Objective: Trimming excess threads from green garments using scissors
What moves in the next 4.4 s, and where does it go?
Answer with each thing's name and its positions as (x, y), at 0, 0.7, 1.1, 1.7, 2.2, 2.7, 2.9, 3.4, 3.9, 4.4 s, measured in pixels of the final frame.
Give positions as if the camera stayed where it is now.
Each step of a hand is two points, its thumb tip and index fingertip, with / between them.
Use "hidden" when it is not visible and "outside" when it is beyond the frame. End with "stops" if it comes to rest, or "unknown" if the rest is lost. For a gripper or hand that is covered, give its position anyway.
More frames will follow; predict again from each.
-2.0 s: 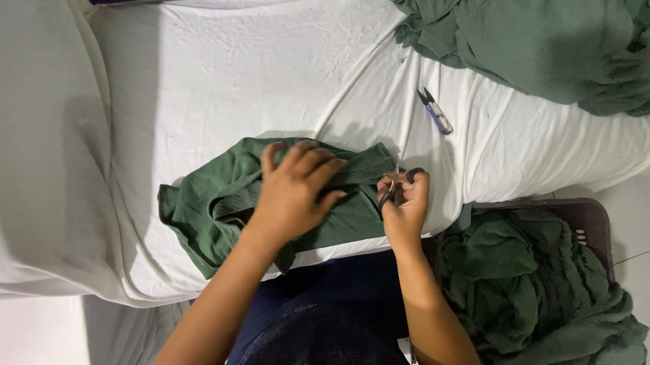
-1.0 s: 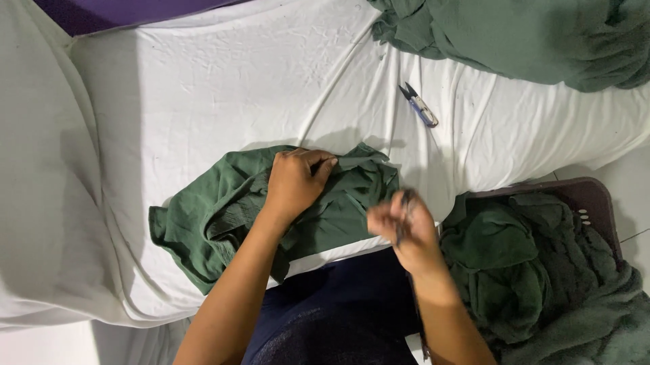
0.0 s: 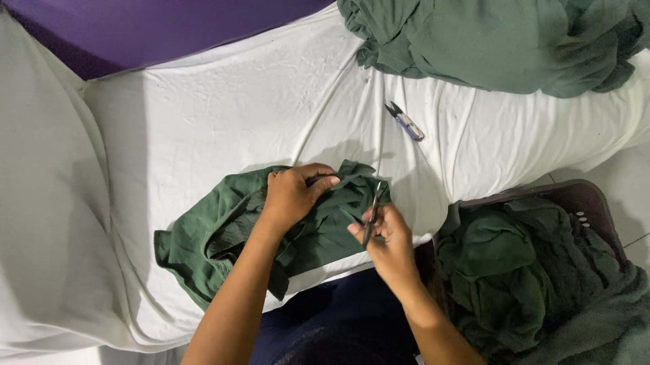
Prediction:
black-handled scissors: (373, 213) (336, 213) (332, 228) (329, 220) (332, 220) (332, 223) (332, 219) (344, 200) (381, 205) (369, 183)
left hand: (335, 177)/(331, 177) (313, 191)/(306, 185) (318, 192)/(323, 187) (314, 189)/(316, 191) (313, 189)/(314, 191) (315, 188)/(316, 194) (316, 187)/(317, 192) (322, 190)/(326, 192) (312, 180)/(318, 182) (311, 180)/(317, 181)
right hand: (349, 227)/(365, 218) (323, 230)/(343, 234) (318, 237)/(340, 242) (318, 234)/(338, 235) (321, 234)/(339, 241) (321, 235)/(342, 239) (322, 234)/(342, 239) (332, 199)/(355, 188) (361, 208)/(384, 201) (346, 177)/(369, 171)

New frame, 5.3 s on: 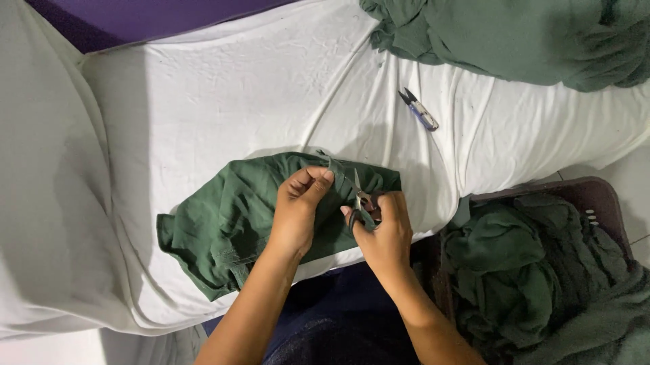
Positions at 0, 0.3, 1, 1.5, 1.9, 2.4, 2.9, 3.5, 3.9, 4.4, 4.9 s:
green garment: (266, 210) (267, 209) (266, 210) (267, 199) (282, 213) (278, 210) (273, 200) (279, 210) stops
black-handled scissors: (361, 200) (359, 196) (377, 197) (375, 158) (380, 166) (387, 208) (343, 179) (407, 184) (389, 203) (319, 220) (331, 204)
left hand: (328, 171)/(333, 176) (333, 174)/(337, 177) (327, 170)/(332, 174) (324, 231)/(308, 183) (281, 205)/(279, 196) (269, 205)/(273, 185) (277, 235)/(272, 201) (239, 242)/(234, 237) (237, 235)/(238, 233) (248, 261)/(244, 251) (242, 246)/(238, 240)
right hand: (346, 206)/(371, 210) (349, 210)/(374, 212) (350, 205)/(372, 212) (345, 158)/(365, 161) (357, 160)/(370, 164) (358, 221)/(373, 195) (319, 186)/(335, 178) (375, 186)/(391, 186) (365, 198)/(385, 197) (297, 225)/(315, 213) (308, 209)/(326, 199)

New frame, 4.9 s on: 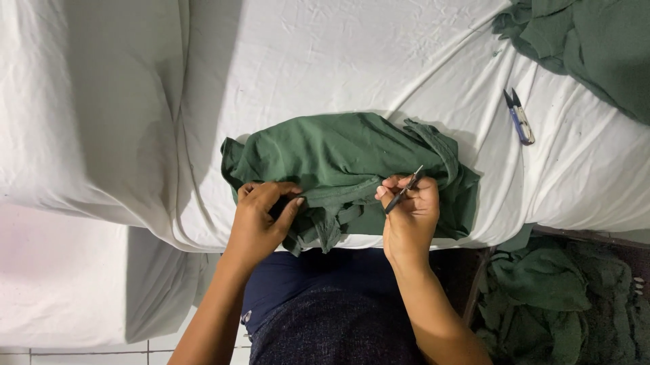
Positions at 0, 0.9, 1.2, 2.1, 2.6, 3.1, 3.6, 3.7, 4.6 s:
black-handled scissors: (405, 189) (410, 185) (418, 187) (421, 182) (419, 181) (464, 158) (450, 195) (435, 204) (389, 199)
left hand: (303, 201)/(301, 194) (361, 193)/(355, 192) (353, 188)/(352, 190) (358, 190)/(356, 197) (347, 188)/(352, 194) (324, 238)/(311, 212) (349, 226)/(335, 193) (366, 209)/(355, 180) (366, 204)/(346, 183)
right hand: (378, 186)/(402, 182) (376, 186)/(400, 181) (381, 189)/(406, 184) (381, 190)/(399, 185) (379, 189)/(398, 183) (424, 158)/(444, 157) (416, 196)/(433, 198) (403, 208)/(419, 207) (378, 215)/(405, 216)

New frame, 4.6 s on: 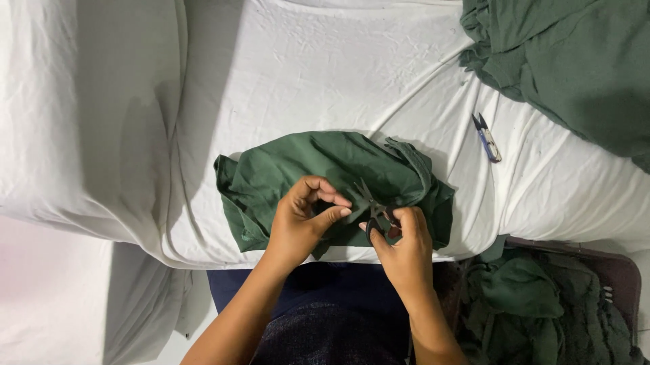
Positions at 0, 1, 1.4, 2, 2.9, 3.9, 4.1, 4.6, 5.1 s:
black-handled scissors: (375, 209) (393, 198) (370, 223) (373, 225) (371, 177) (397, 217) (343, 232) (376, 200) (373, 205)
left hand: (353, 213)/(335, 193) (356, 213)/(349, 208) (349, 206)/(349, 203) (349, 209)/(349, 207) (307, 195)/(318, 185) (287, 233)/(285, 206) (289, 226)/(282, 203) (313, 207)/(311, 188) (329, 218)/(325, 202)
right hand: (364, 225)/(389, 224) (365, 208)/(379, 200) (368, 238)/(395, 231) (370, 241)/(397, 242) (349, 181)/(371, 175) (364, 223)/(378, 216) (324, 242)/(343, 228) (347, 209)/(365, 198) (346, 213)/(363, 203)

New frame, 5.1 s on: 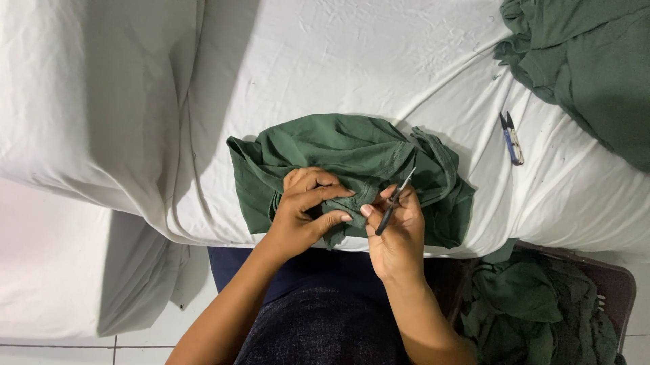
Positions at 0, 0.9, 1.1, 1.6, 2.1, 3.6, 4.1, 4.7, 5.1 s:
black-handled scissors: (395, 201) (394, 202) (390, 202) (380, 211) (379, 211) (381, 213) stops
left hand: (352, 212)/(350, 194) (342, 192)/(352, 186) (346, 202)/(343, 180) (346, 196)/(346, 185) (349, 201)/(348, 192) (351, 205)/(352, 201) (350, 205)/(350, 201) (342, 201)/(346, 199) (342, 202)/(347, 200)
right hand: (365, 206)/(384, 197) (369, 207)/(389, 200) (375, 217)/(403, 208) (389, 231)/(409, 213) (393, 229)/(413, 214) (397, 232)/(415, 217) (387, 227)/(416, 222) (376, 238)/(409, 227) (382, 234)/(413, 230)

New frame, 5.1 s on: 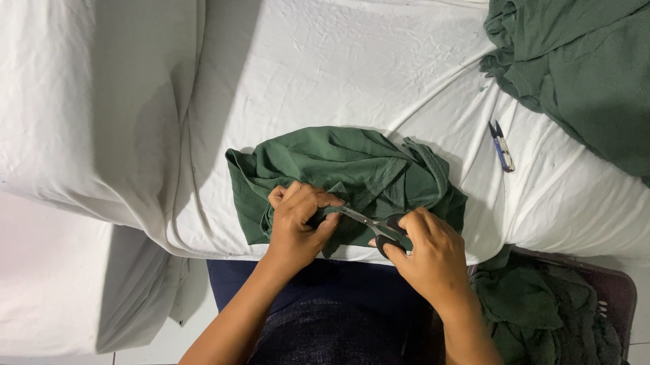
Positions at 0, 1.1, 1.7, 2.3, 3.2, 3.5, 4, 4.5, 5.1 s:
green garment: (345, 182) (350, 186) (352, 189) (353, 190) (354, 190) (357, 194) (375, 197) (378, 192) (355, 162)
black-handled scissors: (372, 223) (399, 218) (374, 221) (394, 235) (366, 224) (340, 222) (460, 167) (441, 174) (434, 157)
left hand: (336, 209)/(340, 207) (314, 225)/(312, 186) (273, 221)/(252, 204) (257, 196)/(265, 186) (278, 245)/(288, 221) (315, 208)/(310, 211) (277, 182)/(264, 158) (313, 211)/(303, 167) (292, 162)/(281, 124)
right hand: (376, 240)/(406, 235) (371, 225)/(388, 217) (357, 225)/(372, 214) (362, 234)/(376, 219) (342, 234)/(361, 218) (328, 245)/(357, 212) (429, 169)/(429, 169) (433, 177)/(448, 179) (405, 160)/(430, 152)

